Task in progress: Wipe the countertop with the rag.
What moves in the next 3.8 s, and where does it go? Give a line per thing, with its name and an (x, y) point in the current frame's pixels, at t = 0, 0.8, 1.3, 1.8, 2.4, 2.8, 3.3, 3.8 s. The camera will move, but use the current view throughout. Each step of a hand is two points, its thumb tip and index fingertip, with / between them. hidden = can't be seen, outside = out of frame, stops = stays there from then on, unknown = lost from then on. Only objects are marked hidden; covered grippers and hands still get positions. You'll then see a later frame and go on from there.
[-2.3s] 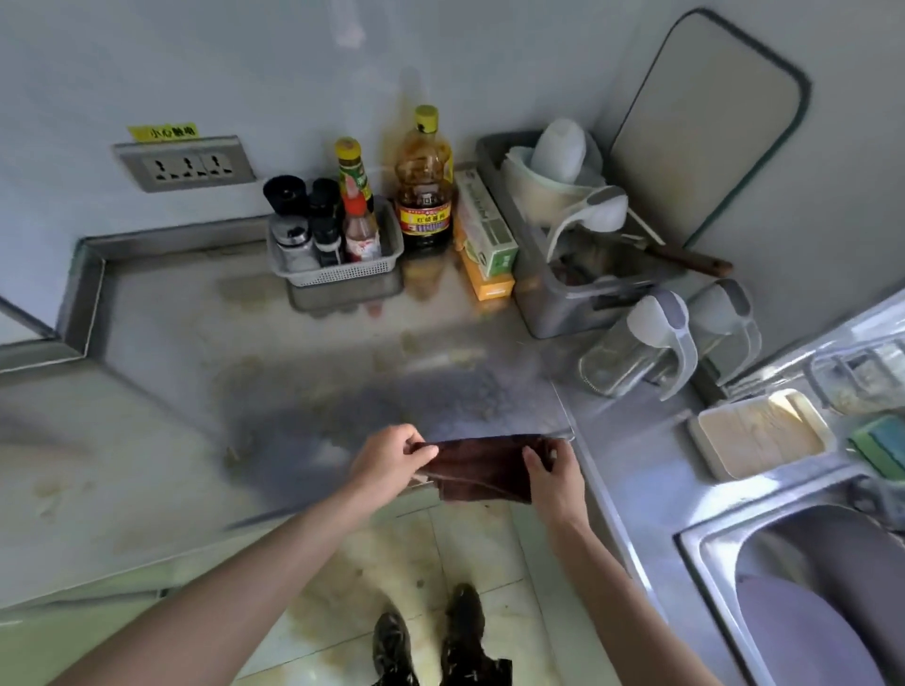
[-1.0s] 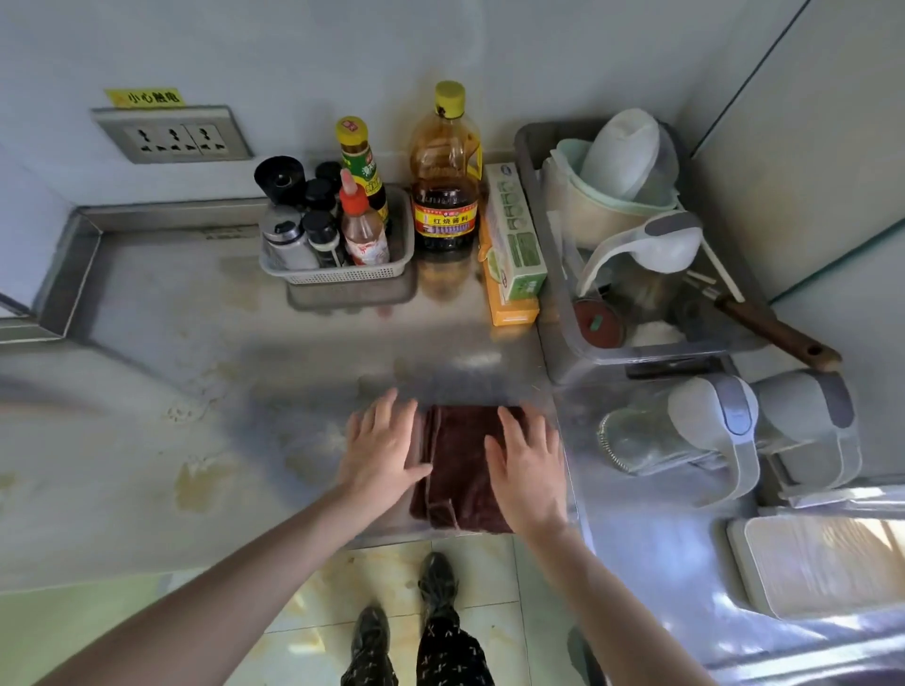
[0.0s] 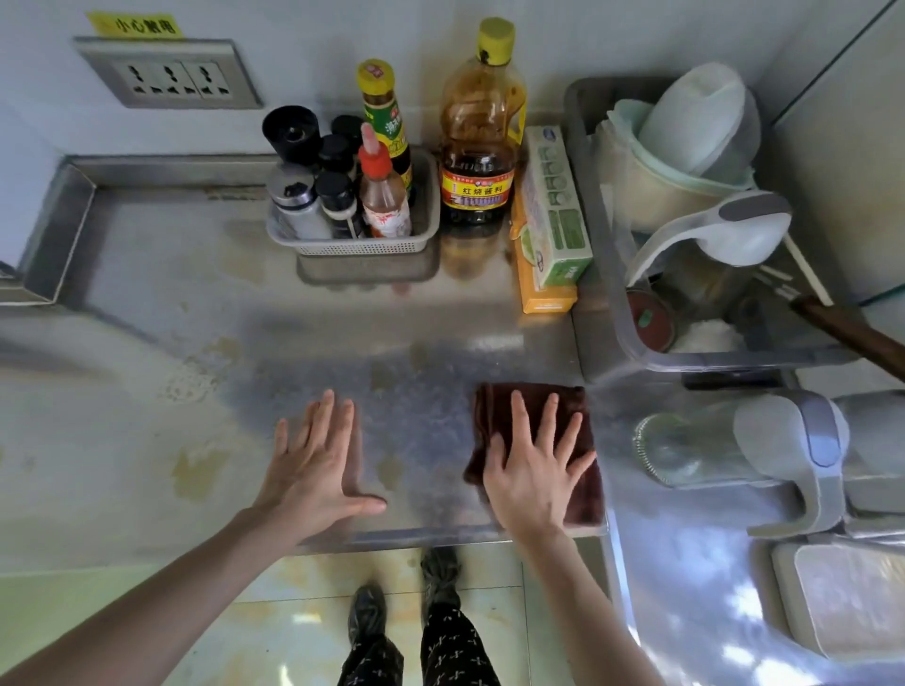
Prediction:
dark brown rag: (534, 450) (444, 368) (442, 318) (456, 363) (421, 456) (276, 489) (322, 436) (339, 360)
left hand: (393, 502)/(345, 390) (341, 495)/(290, 381) (343, 492)/(290, 381) (226, 529)/(147, 431) (225, 527)/(161, 429) (166, 531)/(107, 431) (158, 538)/(108, 434) (99, 462)/(88, 403)
right hand: (494, 431)/(516, 394) (376, 381)/(392, 344) (384, 318)/(422, 274) (398, 375)/(419, 333) (362, 472)/(392, 420) (204, 506)/(245, 455) (261, 430)/(304, 386) (285, 362)/(315, 324)

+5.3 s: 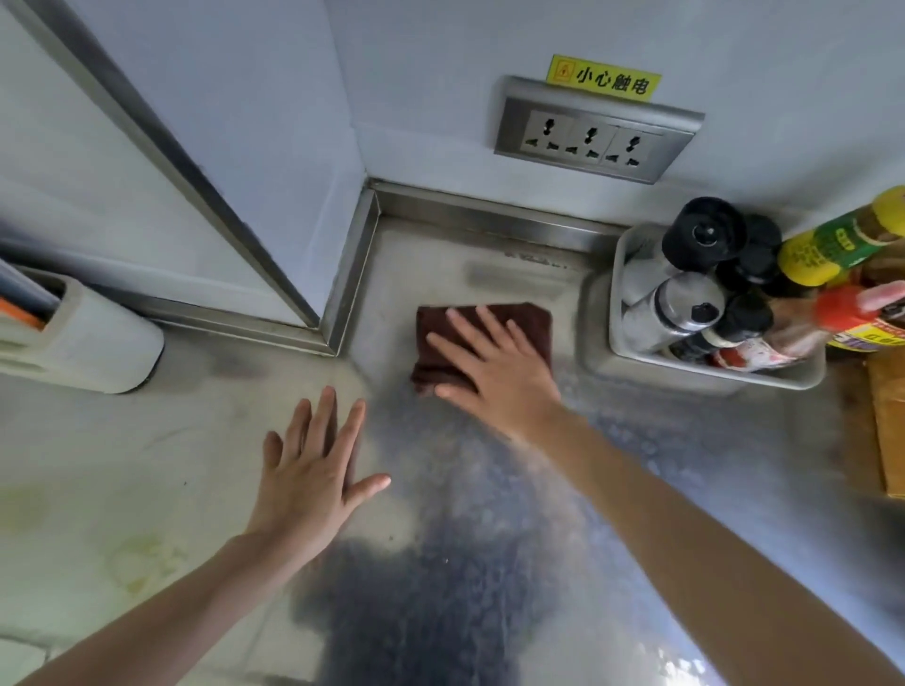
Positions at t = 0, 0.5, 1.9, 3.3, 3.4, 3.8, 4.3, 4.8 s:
dark brown rag: (484, 351) (476, 322) (428, 311) (382, 502) (431, 483) (376, 571) (385, 611) (436, 637)
left hand: (386, 453)/(347, 426) (376, 459)/(339, 414) (352, 455)/(304, 359) (240, 655)/(196, 491) (240, 649)/(194, 491) (214, 675)/(161, 523) (161, 656)/(61, 556) (149, 664)/(43, 553)
right hand: (437, 381)/(434, 329) (438, 355)/(430, 308) (376, 327)/(384, 282) (330, 534)/(339, 474) (379, 499)/(393, 442) (316, 601)/(331, 537) (319, 599)/(360, 541) (380, 612)/(425, 562)

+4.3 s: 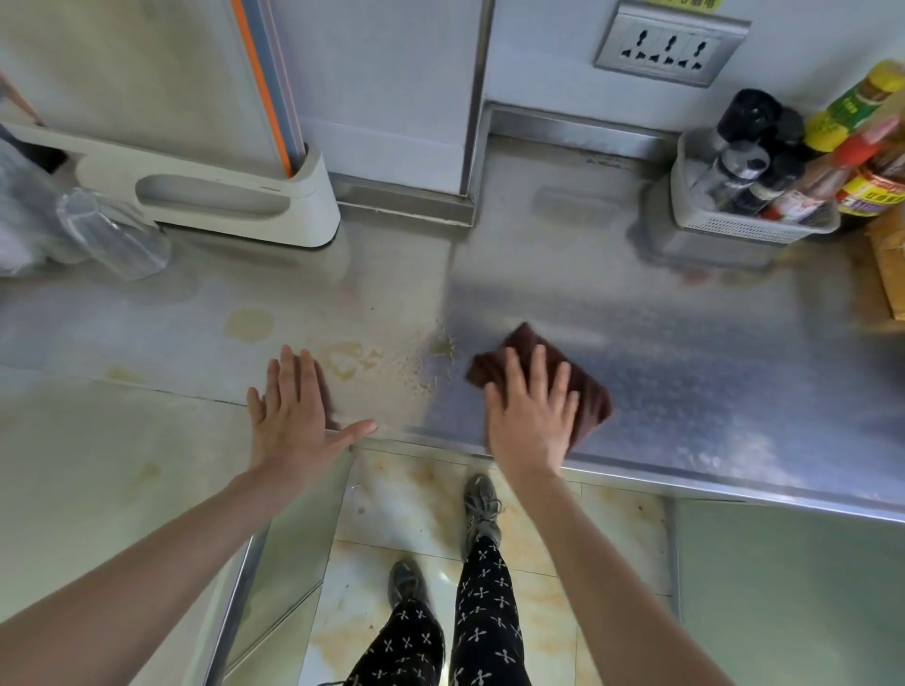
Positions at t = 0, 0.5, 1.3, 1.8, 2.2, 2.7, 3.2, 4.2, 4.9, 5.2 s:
dark brown rag: (539, 389) (579, 407) (470, 368) (456, 286) (425, 269) (386, 278) (391, 315) (280, 404) (246, 396) (216, 308)
left hand: (378, 416)/(298, 345) (368, 424)/(277, 350) (370, 424)/(280, 347) (370, 420)/(278, 346) (348, 397)/(285, 348) (337, 399)/(267, 363) (296, 406)/(214, 372) (225, 517)/(80, 487) (222, 514)/(77, 484) (219, 511)/(74, 478)
right hand: (489, 380)/(510, 346) (534, 391)/(560, 361) (429, 389)/(425, 354) (414, 296)/(415, 266) (399, 289)/(387, 278) (370, 299)/(356, 294) (369, 353)/(355, 321) (230, 426)/(238, 395) (221, 451)/(202, 397) (161, 357)/(172, 303)

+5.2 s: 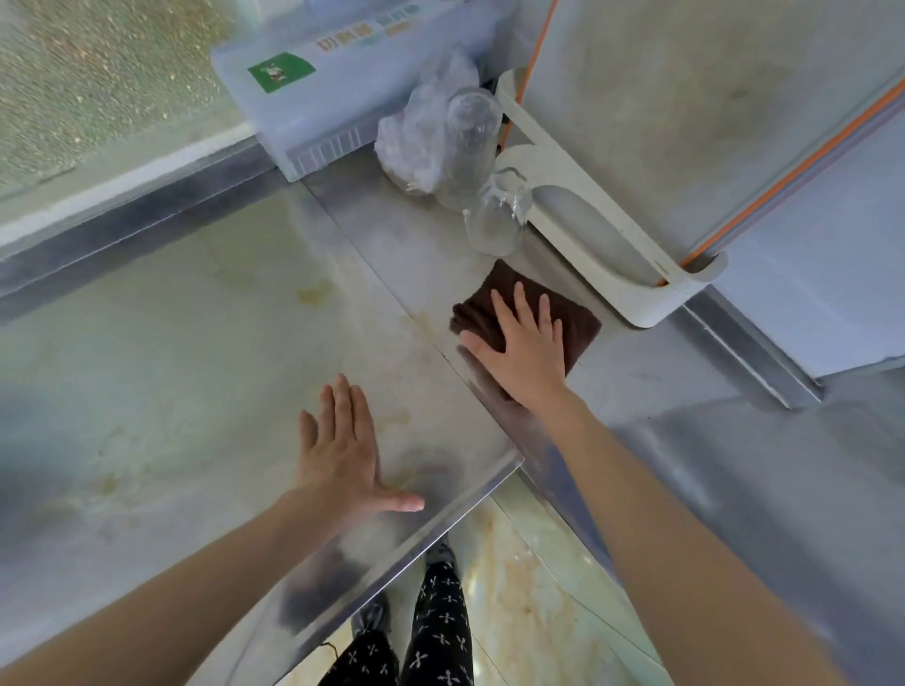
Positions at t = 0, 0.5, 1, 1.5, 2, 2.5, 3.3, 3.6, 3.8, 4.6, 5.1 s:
dark brown rag: (526, 322) (469, 287) (449, 289) (376, 331) (335, 328) (262, 294) (225, 232) (152, 277) (166, 259) (255, 378) (315, 353)
left hand: (428, 495)/(353, 380) (370, 418)/(295, 353) (325, 394)/(246, 338) (324, 393)/(244, 336) (276, 375)/(173, 328) (250, 368)/(167, 329) (205, 365)/(83, 332) (185, 374)/(55, 349) (158, 411)/(35, 381) (227, 492)/(118, 438) (256, 544)/(162, 455)
right hand: (464, 332)/(492, 290) (430, 299)/(427, 268) (422, 320)/(423, 263) (351, 383)/(324, 329) (316, 381)/(291, 349) (215, 335)/(203, 304) (175, 255)/(166, 222) (115, 316)/(85, 288) (117, 289)/(102, 258) (218, 434)/(208, 400) (271, 389)/(258, 347)

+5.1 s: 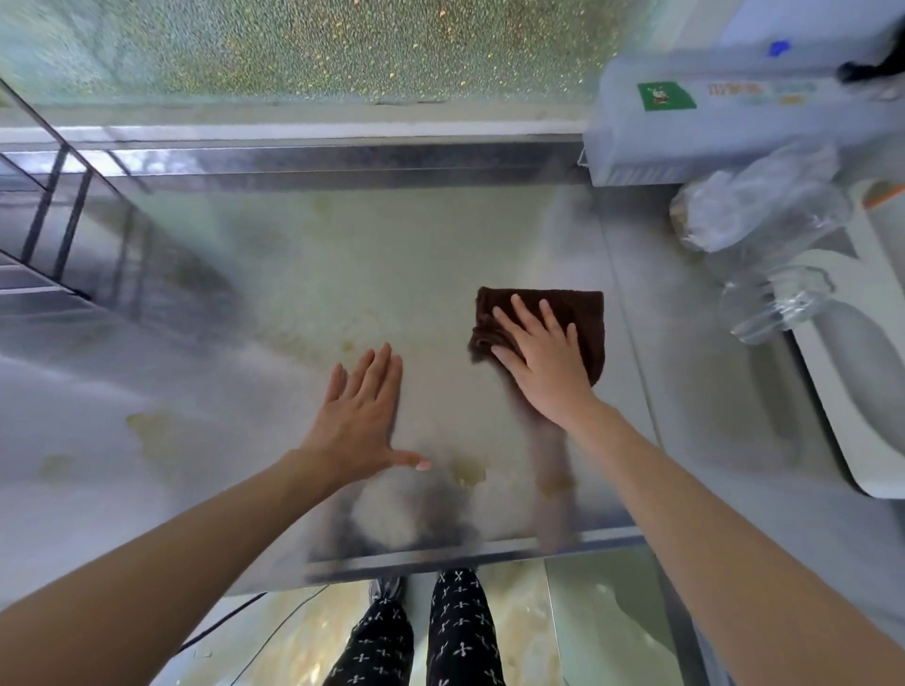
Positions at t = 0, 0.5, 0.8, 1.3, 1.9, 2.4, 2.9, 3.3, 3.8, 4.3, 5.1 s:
dark brown rag: (540, 335) (598, 367) (537, 486) (551, 496) (450, 503) (424, 445) (404, 393) (353, 457) (352, 369) (348, 275) (298, 283)
left hand: (439, 460)/(394, 348) (440, 464)/(399, 359) (443, 523)/(423, 396) (429, 532)/(397, 408) (307, 554)/(238, 429) (305, 552)/(238, 430) (301, 548)/(239, 428) (286, 538)/(240, 425) (262, 405)/(195, 310) (254, 397)/(204, 313) (332, 283)/(332, 257)
right hand: (492, 344)/(495, 305) (551, 364)/(558, 327) (486, 528)/(484, 479) (488, 498)/(499, 445) (380, 531)/(393, 478) (359, 448)/(370, 402) (350, 402)/(355, 360) (320, 520)/(301, 465) (315, 423)/(300, 385) (289, 300)/(290, 271) (404, 261)/(414, 243)

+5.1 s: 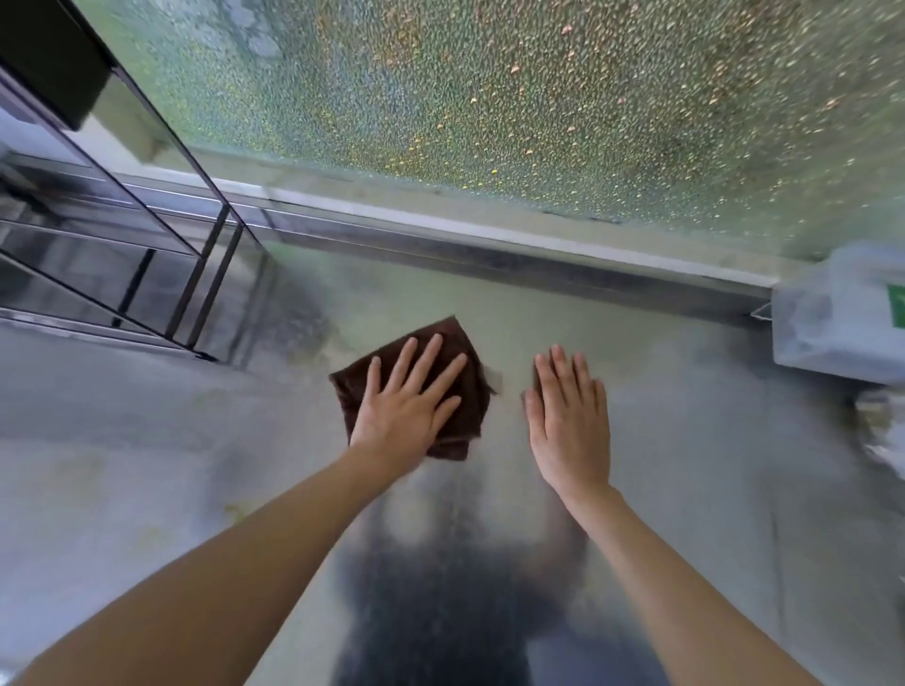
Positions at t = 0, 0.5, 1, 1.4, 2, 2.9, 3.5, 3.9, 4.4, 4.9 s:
dark brown rag: (414, 389) (384, 370) (402, 363) (451, 379) (423, 398) (359, 360) (355, 382) (373, 450) (373, 490) (386, 448)
left hand: (450, 401)/(453, 363) (427, 396)/(430, 363) (444, 386)/(454, 357) (489, 410)/(506, 380) (462, 436)/(472, 400) (396, 381)/(393, 338) (383, 406)/(384, 367) (400, 496)/(409, 447) (257, 520)/(238, 438) (203, 544)/(205, 411)
right hand: (530, 392)/(541, 363) (530, 390)/(536, 360) (530, 386)/(533, 358) (531, 392)/(533, 360) (531, 391)/(533, 358) (531, 390)/(534, 359) (531, 392)/(533, 361) (529, 392)/(532, 360) (289, 525)/(317, 466) (328, 434)/(368, 391)

